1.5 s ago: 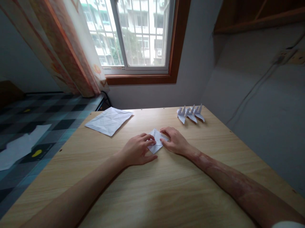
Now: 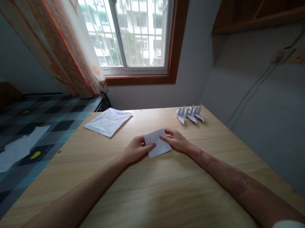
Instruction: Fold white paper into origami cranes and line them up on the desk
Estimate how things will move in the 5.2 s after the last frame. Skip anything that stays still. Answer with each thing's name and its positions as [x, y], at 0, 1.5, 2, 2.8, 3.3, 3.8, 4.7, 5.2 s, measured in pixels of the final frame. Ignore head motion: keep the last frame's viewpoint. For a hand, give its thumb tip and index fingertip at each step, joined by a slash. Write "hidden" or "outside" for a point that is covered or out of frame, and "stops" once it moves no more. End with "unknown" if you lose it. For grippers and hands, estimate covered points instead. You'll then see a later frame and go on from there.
white origami paper piece: [157, 142] [152, 145] [151, 143] [151, 143] [153, 146] [152, 145] [153, 143] [154, 139]
left hand: [157, 145]/[156, 143] [152, 144]/[153, 135] [151, 142]/[150, 132] [149, 138]/[147, 134] [150, 141]/[155, 138] [150, 143]/[157, 137] [151, 144]/[155, 137] [153, 149]/[154, 142]
right hand: [160, 137]/[158, 136] [158, 147]/[154, 148] [159, 147]/[153, 148] [158, 148]/[151, 146] [158, 151]/[151, 146] [157, 151]/[153, 146] [156, 152]/[153, 144] [156, 146]/[158, 142]

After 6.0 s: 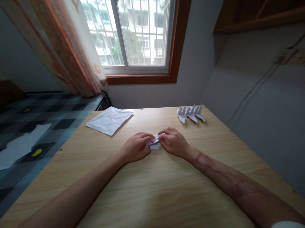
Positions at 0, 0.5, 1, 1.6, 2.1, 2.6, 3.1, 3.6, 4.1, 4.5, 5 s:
left hand: [148, 147]/[155, 143] [150, 140]/[151, 141] [150, 142]/[151, 140] [149, 139]/[150, 142] [148, 140]/[153, 136] [151, 143]/[154, 135] [153, 145]/[154, 134] [152, 143]/[154, 135] [152, 142]/[154, 135] [152, 142]/[154, 135] [151, 142]/[154, 138]
right hand: [160, 140]/[159, 141] [161, 138]/[160, 137] [161, 140]/[161, 141] [164, 140]/[160, 142] [158, 145]/[157, 140] [159, 141]/[164, 144] [158, 142]/[160, 134] [158, 141]/[161, 133] [159, 140]/[161, 134] [160, 138]/[161, 135] [163, 133]/[165, 136]

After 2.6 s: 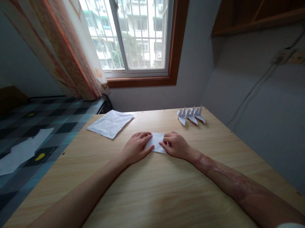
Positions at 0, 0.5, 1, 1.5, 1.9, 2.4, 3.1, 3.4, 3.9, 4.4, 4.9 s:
white origami paper piece: [157, 142] [158, 142] [158, 141] [158, 142] [159, 141] [160, 143] [155, 139] [157, 142] [156, 140] [157, 147] [156, 148]
left hand: [152, 146]/[155, 137] [154, 147]/[155, 137] [153, 146]/[155, 137] [153, 145]/[155, 137] [153, 145]/[155, 137] [152, 144]/[155, 140] [155, 148]/[153, 145] [157, 152]/[154, 144] [154, 147]/[154, 143] [152, 143]/[151, 145] [152, 142]/[152, 147]
right hand: [160, 143]/[165, 147] [160, 144]/[161, 136] [160, 143]/[162, 135] [160, 143]/[162, 136] [161, 141]/[162, 137] [164, 135]/[166, 138] [160, 147]/[152, 142] [158, 152]/[154, 142] [160, 149]/[156, 142] [165, 138]/[162, 133] [163, 140]/[161, 141]

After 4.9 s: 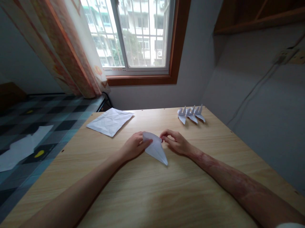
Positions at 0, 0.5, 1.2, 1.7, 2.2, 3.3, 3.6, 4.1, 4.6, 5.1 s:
white origami paper piece: [155, 147] [153, 146] [151, 148] [153, 141] [155, 139] [156, 145] [157, 143] stops
left hand: [152, 140]/[152, 145] [151, 139]/[152, 145] [147, 137]/[147, 130] [148, 140]/[152, 141] [150, 138]/[149, 139] [150, 141]/[152, 142] [149, 141]/[156, 138] stops
right hand: [163, 138]/[160, 140] [159, 147]/[155, 148] [159, 166]/[152, 157] [161, 144]/[153, 141] [162, 140]/[157, 138] [159, 148]/[160, 150] [161, 143]/[158, 136] [161, 141]/[161, 134] [161, 140]/[162, 134] [164, 137]/[165, 138]

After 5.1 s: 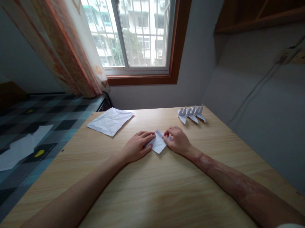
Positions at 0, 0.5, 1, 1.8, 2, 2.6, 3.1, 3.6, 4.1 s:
white origami paper piece: [159, 142] [160, 140] [157, 139] [155, 138] stops
left hand: [152, 145]/[158, 137] [154, 146]/[156, 138] [151, 141]/[153, 142] [156, 150]/[154, 142] [155, 146]/[153, 141] [155, 147]/[156, 144] [155, 150]/[155, 144] [155, 148]/[154, 144] [154, 145]/[153, 144]
right hand: [164, 137]/[165, 138] [166, 134]/[164, 131] [162, 143]/[157, 144] [159, 150]/[157, 150] [161, 146]/[162, 149] [159, 151]/[154, 149] [161, 157]/[152, 148] [162, 145]/[157, 136] [161, 144]/[157, 135]

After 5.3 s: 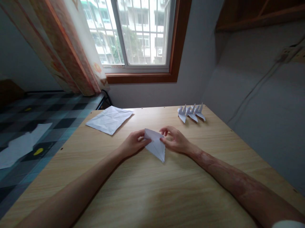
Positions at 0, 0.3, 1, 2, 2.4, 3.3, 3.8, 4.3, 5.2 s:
white origami paper piece: [155, 144] [151, 144] [149, 144] [152, 146] [155, 140] [160, 139] stops
left hand: [152, 140]/[152, 139] [152, 137]/[149, 140] [150, 135]/[146, 140] [152, 143]/[153, 142] [155, 147]/[154, 145] [152, 144]/[158, 144] [153, 146]/[158, 144] [155, 146]/[159, 144] [151, 145]/[155, 143]
right hand: [161, 139]/[160, 134] [160, 144]/[158, 140] [159, 149]/[151, 148] [158, 147]/[156, 144] [160, 142]/[161, 145] [161, 140]/[158, 133] [163, 138]/[160, 138] [162, 139]/[159, 140] [162, 149]/[157, 142]

